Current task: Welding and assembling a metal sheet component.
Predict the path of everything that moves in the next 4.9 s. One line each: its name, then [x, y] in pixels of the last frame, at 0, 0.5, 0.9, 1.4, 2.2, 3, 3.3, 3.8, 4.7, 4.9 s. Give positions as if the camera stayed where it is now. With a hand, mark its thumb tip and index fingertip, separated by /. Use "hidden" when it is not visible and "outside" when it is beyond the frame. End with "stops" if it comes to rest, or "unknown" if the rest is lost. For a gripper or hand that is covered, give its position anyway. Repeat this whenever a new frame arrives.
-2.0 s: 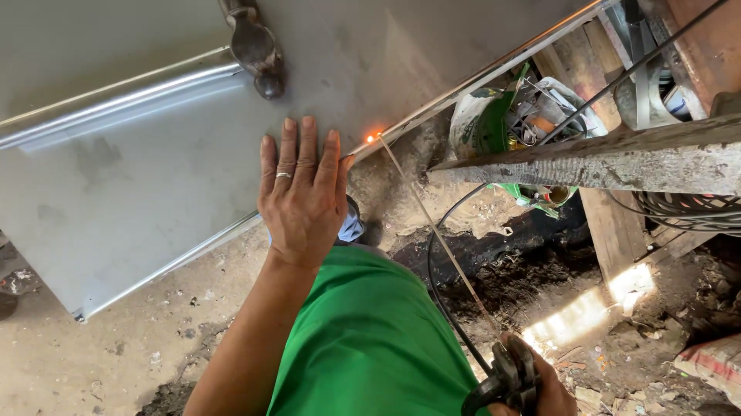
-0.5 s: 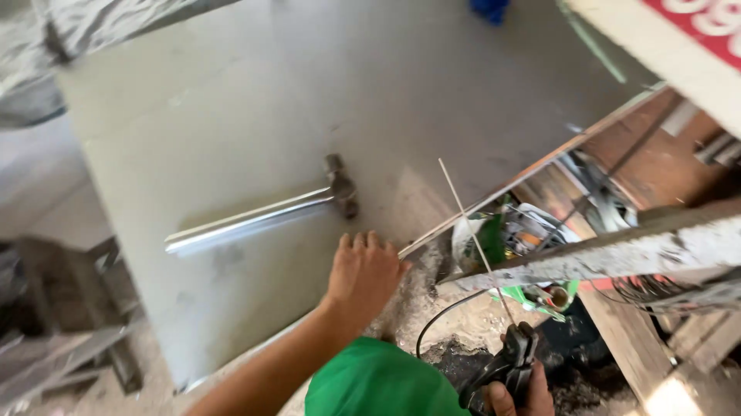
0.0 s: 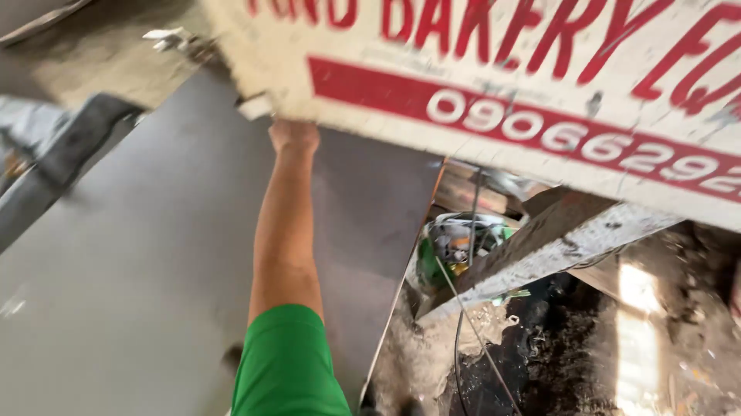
blue cloth: [271, 181] [293, 174] outside [288, 391] outside outside outside outside outside outside
left hand: [315, 126]/[302, 107] [306, 177]/[301, 155] [302, 409]/[292, 387] [303, 360]/[299, 362] [302, 401]/[292, 398] [274, 387]/[244, 367] outside outside outside outside

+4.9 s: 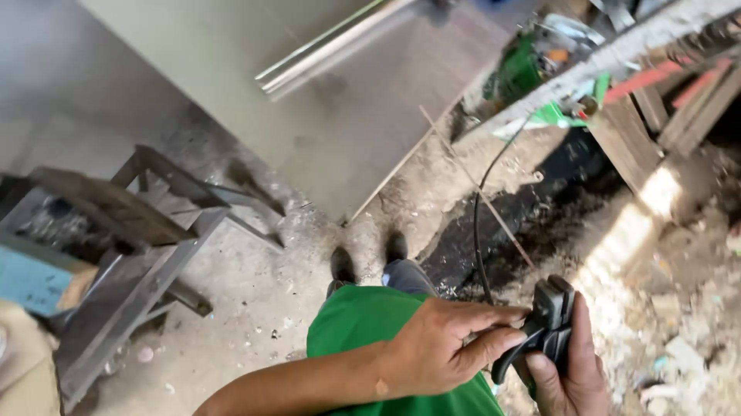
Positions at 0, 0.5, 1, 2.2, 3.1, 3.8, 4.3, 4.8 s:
black welding electrode holder with rod: [546, 328] [585, 338] [565, 340] [539, 327] [541, 337] [530, 322] [531, 324] [535, 325]
blue cloth: [475, 14] [494, 8] [505, 4] [404, 85] [400, 101] stops
left hand: [518, 341]/[524, 314] [545, 226]/[537, 205] [461, 9]/outside [389, 120]/[405, 81] [524, 339]/[529, 323] [510, 329]/[512, 313] [511, 330]/[513, 314] [516, 333]/[517, 316]
right hand: [535, 357]/[581, 302] [564, 360]/[627, 315] [548, 363]/[598, 325] [526, 353]/[565, 295] [527, 370]/[559, 312] [513, 355]/[548, 294] [516, 359]/[549, 297] [520, 360]/[554, 298]

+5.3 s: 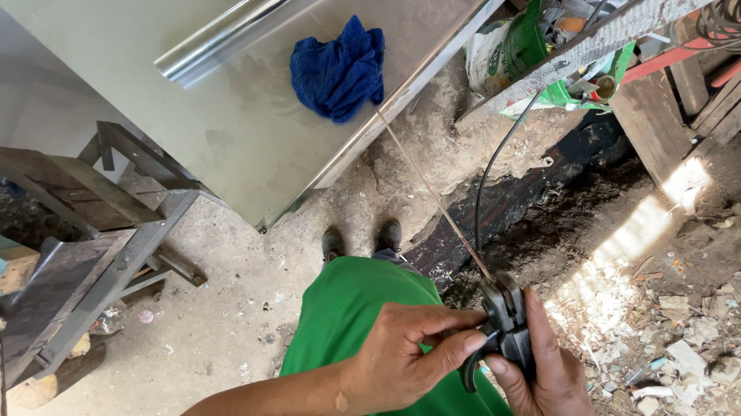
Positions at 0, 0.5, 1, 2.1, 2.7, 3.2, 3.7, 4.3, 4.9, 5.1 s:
black welding electrode holder with rod: [507, 328] [511, 334] [512, 335] [506, 328] [503, 323] [503, 323] [502, 324] [520, 336] [567, 313] [559, 306]
blue cloth: [337, 72] [337, 72] [337, 72] [337, 72] [337, 72] [337, 72] [337, 72] [337, 72] [368, 81] [368, 82]
left hand: [478, 344]/[487, 324] [480, 347]/[489, 325] [478, 347]/[488, 326] [475, 341]/[482, 318] [473, 338]/[481, 316] [473, 338]/[482, 316] [471, 337]/[478, 315] [464, 316]/[464, 285] [360, 108]/[365, 78] [361, 113]/[360, 84]
right hand: [494, 361]/[535, 297] [498, 367]/[540, 304] [498, 368]/[541, 303] [493, 362]/[534, 297] [489, 356]/[531, 291] [491, 356]/[531, 291] [489, 357]/[529, 293] [505, 367]/[551, 306] [546, 333]/[609, 282] [543, 324]/[600, 271]

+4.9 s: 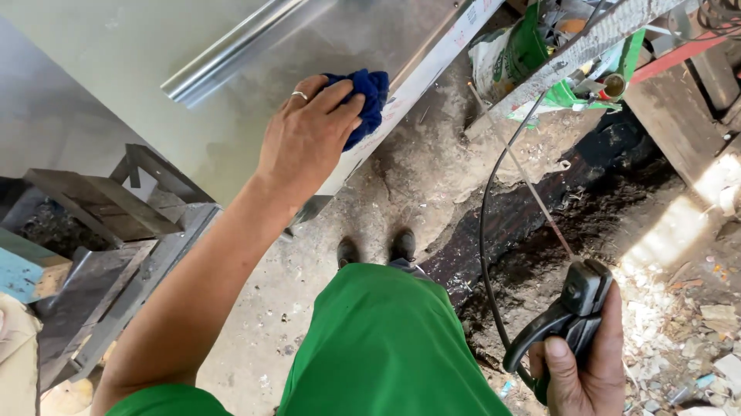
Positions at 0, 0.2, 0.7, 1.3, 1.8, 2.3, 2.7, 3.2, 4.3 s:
black welding electrode holder with rod: [572, 320] [564, 313] [567, 295] [524, 303] [530, 324] [547, 338] [552, 321] [575, 276] [574, 275]
blue cloth: [359, 102] [360, 103] [357, 102] [383, 86] [402, 80] [404, 88] [411, 90] [412, 85] [316, 72]
ball-peen hammer with steel handle: [245, 37] [245, 37] [245, 37] [245, 37] [245, 37] [245, 37] [245, 37] [245, 37] [308, 10]
left hand: [359, 126]/[362, 100] [360, 131]/[358, 105] [356, 134]/[353, 104] [366, 124]/[365, 96] [377, 116]/[374, 87] [377, 121]/[376, 89] [382, 125]/[377, 92] [392, 114]/[382, 88] [324, 49]/[312, 27]
right hand: [551, 341]/[615, 288] [547, 332]/[605, 277] [549, 313]/[608, 258] [583, 264]/[509, 278] [624, 291]/[527, 264] [624, 298]/[537, 284] [645, 284]/[554, 264] [677, 227]/[560, 236] [567, 288]/[625, 238]

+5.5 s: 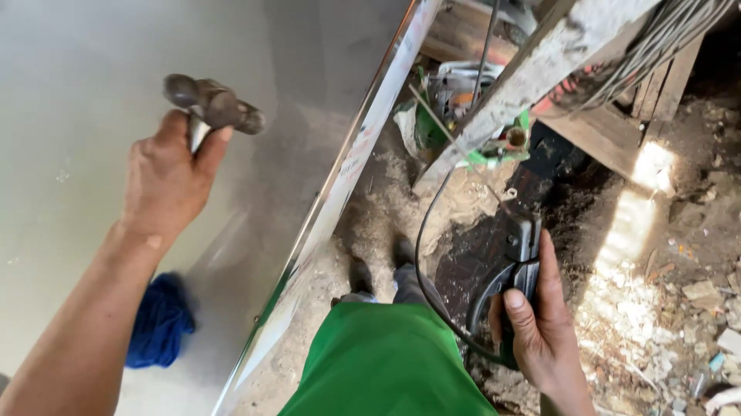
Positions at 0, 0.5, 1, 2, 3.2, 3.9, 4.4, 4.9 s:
black welding electrode holder with rod: [515, 275] [504, 260] [504, 251] [505, 251] [506, 249] [504, 249] [518, 249] [526, 246]
ball-peen hammer with steel handle: [197, 136] [328, 90] [336, 81] [340, 76] [345, 75] [347, 74] [349, 74] [356, 75]
left hand: [222, 134]/[195, 133] [343, 97]/[313, 91] [343, 96]/[316, 90] [348, 92]/[322, 86] [348, 97]/[321, 92] [344, 100]/[325, 91] [351, 95]/[325, 90] [360, 95]/[332, 91]
right hand: [508, 294]/[547, 236] [501, 284]/[526, 221] [504, 277]/[527, 216] [506, 278]/[525, 217] [504, 275]/[527, 215] [503, 276]/[525, 217] [516, 271]/[545, 215] [524, 265]/[558, 212]

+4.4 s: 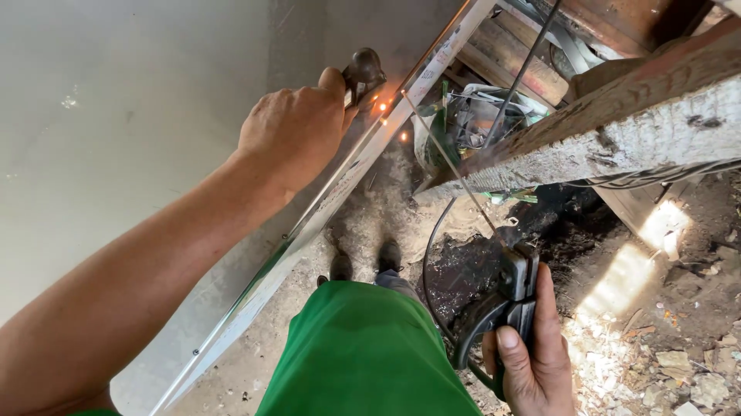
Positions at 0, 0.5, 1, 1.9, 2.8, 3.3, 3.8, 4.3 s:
black welding electrode holder with rod: [509, 305] [519, 306] [522, 311] [494, 294] [546, 324] [504, 346] [467, 365] [495, 349]
blue cloth: hidden hidden [43, 344] [181, 399] [458, 28] [435, 61] [411, 95] [385, 131]
ball-peen hammer with steel handle: [351, 92] [359, 94] [178, 119] [159, 127] stops
left hand: [353, 111]/[325, 100] [363, 112]/[333, 102] [277, 93]/[247, 57] [229, 400]/[178, 365] [448, 45]/outside unknown
right hand: [503, 330]/[545, 273] [512, 327]/[561, 274] [514, 334]/[562, 277] [489, 316]/[539, 245] [538, 343]/[590, 301] unknown

